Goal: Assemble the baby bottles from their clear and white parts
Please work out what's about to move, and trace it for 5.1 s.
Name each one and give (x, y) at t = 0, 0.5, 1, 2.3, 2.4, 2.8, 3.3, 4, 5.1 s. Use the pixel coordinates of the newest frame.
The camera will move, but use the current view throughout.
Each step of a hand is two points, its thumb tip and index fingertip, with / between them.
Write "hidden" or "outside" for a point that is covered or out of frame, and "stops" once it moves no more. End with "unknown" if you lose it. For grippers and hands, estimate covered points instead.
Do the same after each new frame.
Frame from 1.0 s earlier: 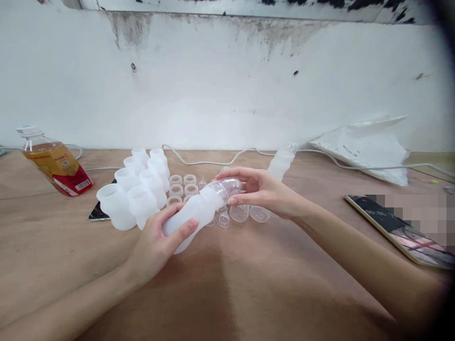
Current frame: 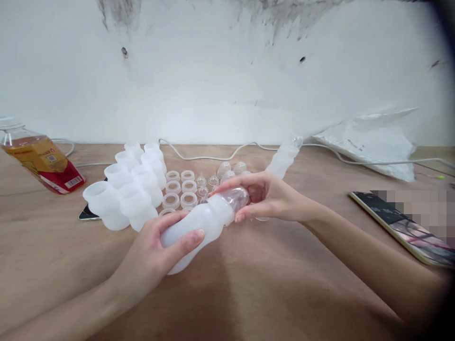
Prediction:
white baby bottle with collar and nipple: (196, 232) (196, 249) (280, 212) (293, 176) stops
clear dome cap: (235, 200) (239, 205) hidden (314, 153) stops
white screw collar ring: hidden (189, 218) (189, 218) (189, 218) (189, 218) (189, 218) (189, 218) (189, 218) (198, 232)
clear silicone nipple: (223, 218) (223, 218) (223, 218) (223, 218) (223, 218) (223, 218) (223, 218) (223, 218) (225, 238)
left hand: (205, 231)/(205, 230) (210, 237)/(210, 250) (232, 331)/(232, 278) (226, 322)/(232, 309) (225, 312)/(229, 300) (180, 300)/(210, 260) (184, 300)/(207, 257) (187, 294)/(211, 256) (197, 242)/(197, 223)
right hand: (237, 221)/(215, 193) (238, 233)/(215, 202) (363, 175)/(285, 152) unknown

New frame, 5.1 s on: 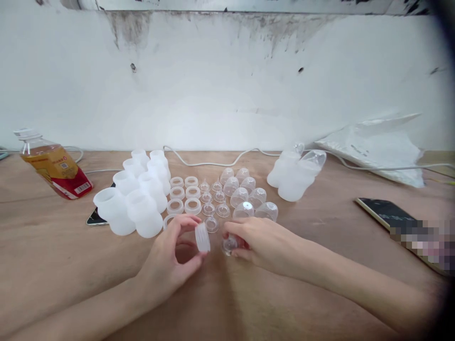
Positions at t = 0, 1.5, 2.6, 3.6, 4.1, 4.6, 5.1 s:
white screw collar ring: (203, 238) (201, 230) (208, 231) (209, 250) (207, 246) (206, 240) (208, 233)
clear silicone nipple: (230, 244) (204, 228) (208, 229) (206, 241) (206, 238) (206, 233) (209, 239)
left hand: (201, 249)/(201, 229) (204, 244)/(202, 216) (203, 228)/(203, 230) (197, 250)/(195, 253) (193, 248)/(199, 245) (194, 239)/(198, 240) (203, 231)/(202, 232)
right hand: (239, 248)/(231, 244) (219, 238)/(199, 236) (212, 227)/(213, 231) (218, 246)/(205, 246) (219, 242)/(207, 241) (217, 238)/(209, 236) (213, 233)/(201, 221)

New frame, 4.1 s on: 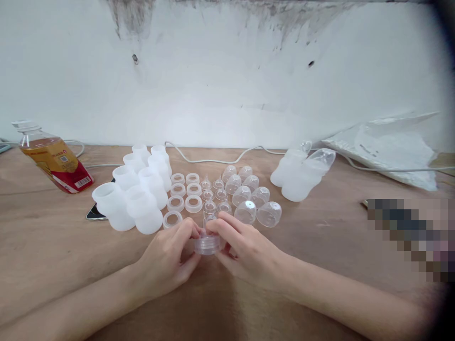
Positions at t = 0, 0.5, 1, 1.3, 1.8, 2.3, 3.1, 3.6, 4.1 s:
white screw collar ring: (207, 244) (206, 238) (209, 231) (209, 238) (207, 240) (213, 234) (223, 224) (233, 210) (228, 218)
clear silicone nipple: (207, 236) (207, 231) (210, 238) (209, 244) (208, 229) (212, 222) (228, 213) (238, 206) (234, 212)
white baby bottle body: (144, 210) (144, 210) (144, 210) (144, 210) (144, 210) (144, 210) (146, 251) (183, 234) (182, 233)
left hand: (193, 246)/(199, 243) (194, 237)/(198, 238) (204, 230)/(202, 230) (199, 237)/(202, 238) (197, 240)/(199, 234) (202, 245)/(210, 231) (164, 260)/(157, 222) (193, 256)/(185, 215) (187, 244)/(186, 215)
right hand: (220, 241)/(208, 239) (218, 237)/(210, 235) (214, 232)/(202, 219) (214, 238)/(204, 235) (222, 236)/(200, 231) (214, 240)/(208, 205) (228, 231)/(222, 194) (240, 212)/(234, 201) (234, 222)/(230, 207)

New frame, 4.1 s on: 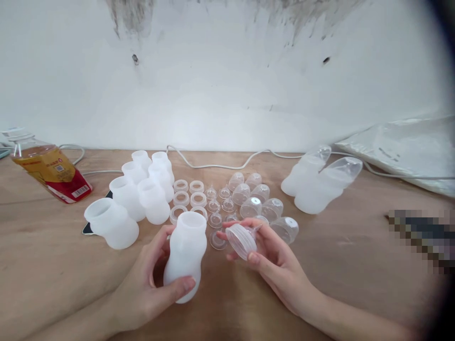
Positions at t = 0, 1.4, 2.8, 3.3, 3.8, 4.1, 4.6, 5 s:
white screw collar ring: (240, 242) (231, 262) (228, 268) (237, 283) (230, 272) (220, 245) (209, 233) (199, 220)
clear silicone nipple: (247, 236) (248, 257) (246, 264) (253, 285) (247, 273) (237, 236) (224, 222) (211, 206)
white baby bottle body: (186, 258) (196, 277) (198, 277) (203, 286) (197, 276) (191, 264) (182, 255) (176, 249)
clear dome cap: (286, 229) (286, 229) (286, 229) (286, 229) (286, 229) (286, 229) (296, 223) (248, 219)
left hand: (192, 274)/(190, 236) (198, 295)/(208, 248) (199, 287)/(209, 254) (202, 294)/(213, 262) (201, 288)/(213, 256) (198, 273)/(199, 234) (191, 265)/(189, 224) (183, 250)/(181, 218)
right hand: (248, 251)/(241, 228) (232, 298)/(223, 242) (230, 279)/(228, 275) (227, 263)/(260, 308) (227, 298)/(222, 263) (279, 226)/(295, 221) (302, 226)/(300, 218) (269, 231)/(245, 202)

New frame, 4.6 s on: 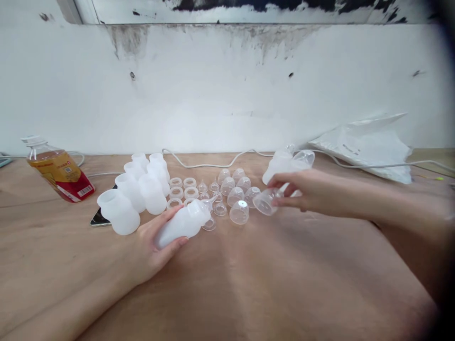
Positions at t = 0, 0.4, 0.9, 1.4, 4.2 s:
white screw collar ring: (199, 212) (192, 203) (207, 218) (206, 224) hidden
clear silicone nipple: (210, 203) (201, 192) (220, 212) (220, 219) hidden
white baby bottle body: (178, 227) (174, 224) (182, 233) (181, 238) (300, 198)
clear dome cap: (267, 202) (228, 199) (221, 212) (221, 218) (326, 174)
left hand: (185, 236)/(183, 207) (178, 224)/(177, 204) (188, 240)/(188, 212) (185, 246)/(189, 216) (191, 251)/(196, 221)
right hand: (267, 201)/(268, 196) (240, 202)/(224, 185) (226, 223)/(213, 203) (226, 229)/(210, 207) unknown

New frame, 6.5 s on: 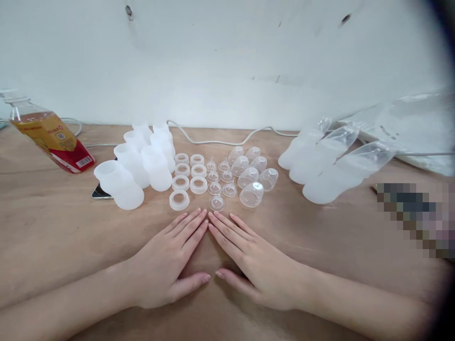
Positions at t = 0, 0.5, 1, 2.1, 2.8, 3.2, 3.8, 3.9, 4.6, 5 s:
white screw collar ring: (179, 200) (179, 200) (179, 200) (190, 214) (201, 201) (204, 203) (210, 201) (213, 205) (209, 212) (208, 201)
clear silicone nipple: (217, 203) (217, 203) (217, 203) (216, 203) (216, 191) (205, 200) (210, 200) (214, 203) (209, 210) (208, 196)
right hand: (220, 272)/(205, 225) (220, 270)/(204, 224) (221, 270)/(205, 225) (220, 207)/(215, 201) (224, 197)/(213, 182) (223, 204)/(196, 191) (214, 191)/(205, 191) (214, 196)/(209, 197) (211, 207)/(212, 209) (216, 204)/(211, 195)

